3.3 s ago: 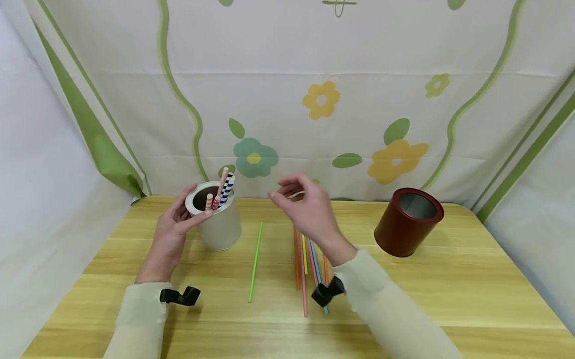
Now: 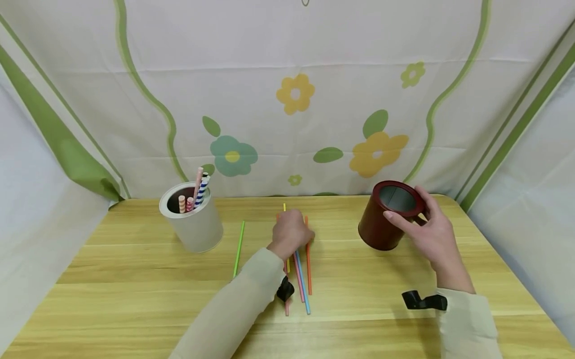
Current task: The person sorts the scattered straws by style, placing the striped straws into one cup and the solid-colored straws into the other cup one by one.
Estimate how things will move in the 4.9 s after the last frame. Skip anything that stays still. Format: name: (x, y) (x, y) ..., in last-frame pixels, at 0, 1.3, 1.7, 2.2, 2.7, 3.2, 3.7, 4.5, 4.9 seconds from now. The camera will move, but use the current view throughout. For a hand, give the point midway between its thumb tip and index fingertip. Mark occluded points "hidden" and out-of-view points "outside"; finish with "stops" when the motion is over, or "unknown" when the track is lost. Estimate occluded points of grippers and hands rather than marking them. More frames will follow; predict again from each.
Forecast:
orange straw: (308, 255) (312, 212) (327, 178) (351, 161) (369, 177) (378, 187) (379, 190) (379, 189) (380, 195)
left hand: (304, 236) (313, 185) (317, 161) (342, 150) (369, 168) (382, 187) (385, 191) (382, 191) (358, 198)

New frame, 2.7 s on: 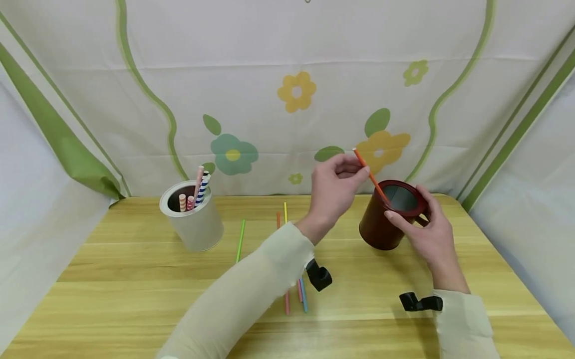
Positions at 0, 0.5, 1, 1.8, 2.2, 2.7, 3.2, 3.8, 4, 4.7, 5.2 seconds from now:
orange straw: (371, 177) (379, 186) (380, 190) (380, 188) (381, 195) stops
orange straw: (278, 221) (278, 221) (278, 221) (278, 221) (278, 221) (278, 221) (278, 221) (276, 249) (275, 249) (279, 245) (284, 227)
left hand: (370, 167) (384, 186) (386, 190) (384, 190) (359, 198) (293, 224) (279, 236) (277, 236) (279, 234) (276, 224) (283, 202)

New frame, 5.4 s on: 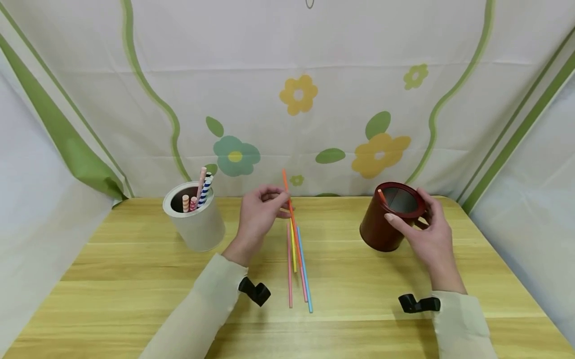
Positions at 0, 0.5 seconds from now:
orange straw: (291, 214) (313, 204)
left hand: (288, 194) (306, 181)

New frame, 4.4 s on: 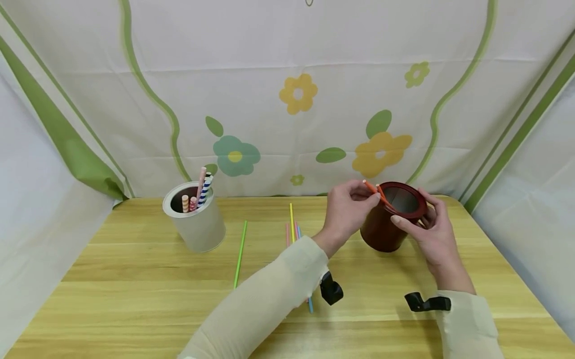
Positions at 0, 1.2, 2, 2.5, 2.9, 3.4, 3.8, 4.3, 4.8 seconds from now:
pink straw: (288, 234) (288, 234) (288, 234) (286, 263) (279, 258) (281, 260) (282, 254) (290, 240) (301, 217)
left hand: (382, 194) (331, 200) (286, 233) (286, 237) (287, 235) (284, 230) (279, 225) (281, 208) (294, 186)

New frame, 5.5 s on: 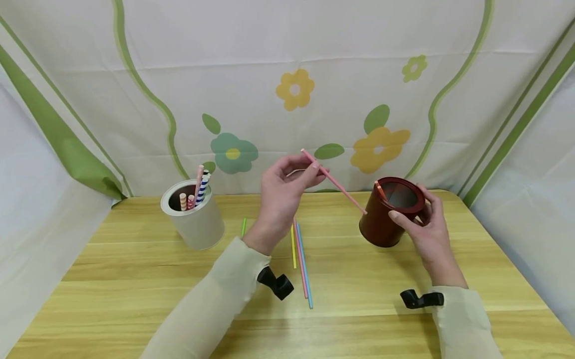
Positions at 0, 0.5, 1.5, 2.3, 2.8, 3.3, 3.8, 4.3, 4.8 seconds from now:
pink straw: (334, 182) (356, 173) (378, 184) (383, 191) (386, 193) stops
left hand: (319, 162) (342, 160) (381, 176) (388, 191) (387, 191) (374, 189) (332, 197) (275, 213) (245, 229)

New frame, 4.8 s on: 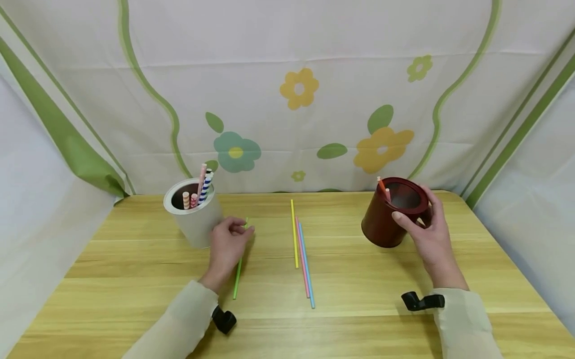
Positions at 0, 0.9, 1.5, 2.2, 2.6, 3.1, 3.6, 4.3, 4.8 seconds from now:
green straw: (240, 261) (249, 259) (258, 260) (277, 243) (281, 231) (300, 212) (318, 202) (349, 175) (362, 170)
left hand: (248, 228) (249, 240) (260, 242) (269, 220) (271, 211) (288, 201) (306, 188) (335, 165) (349, 162)

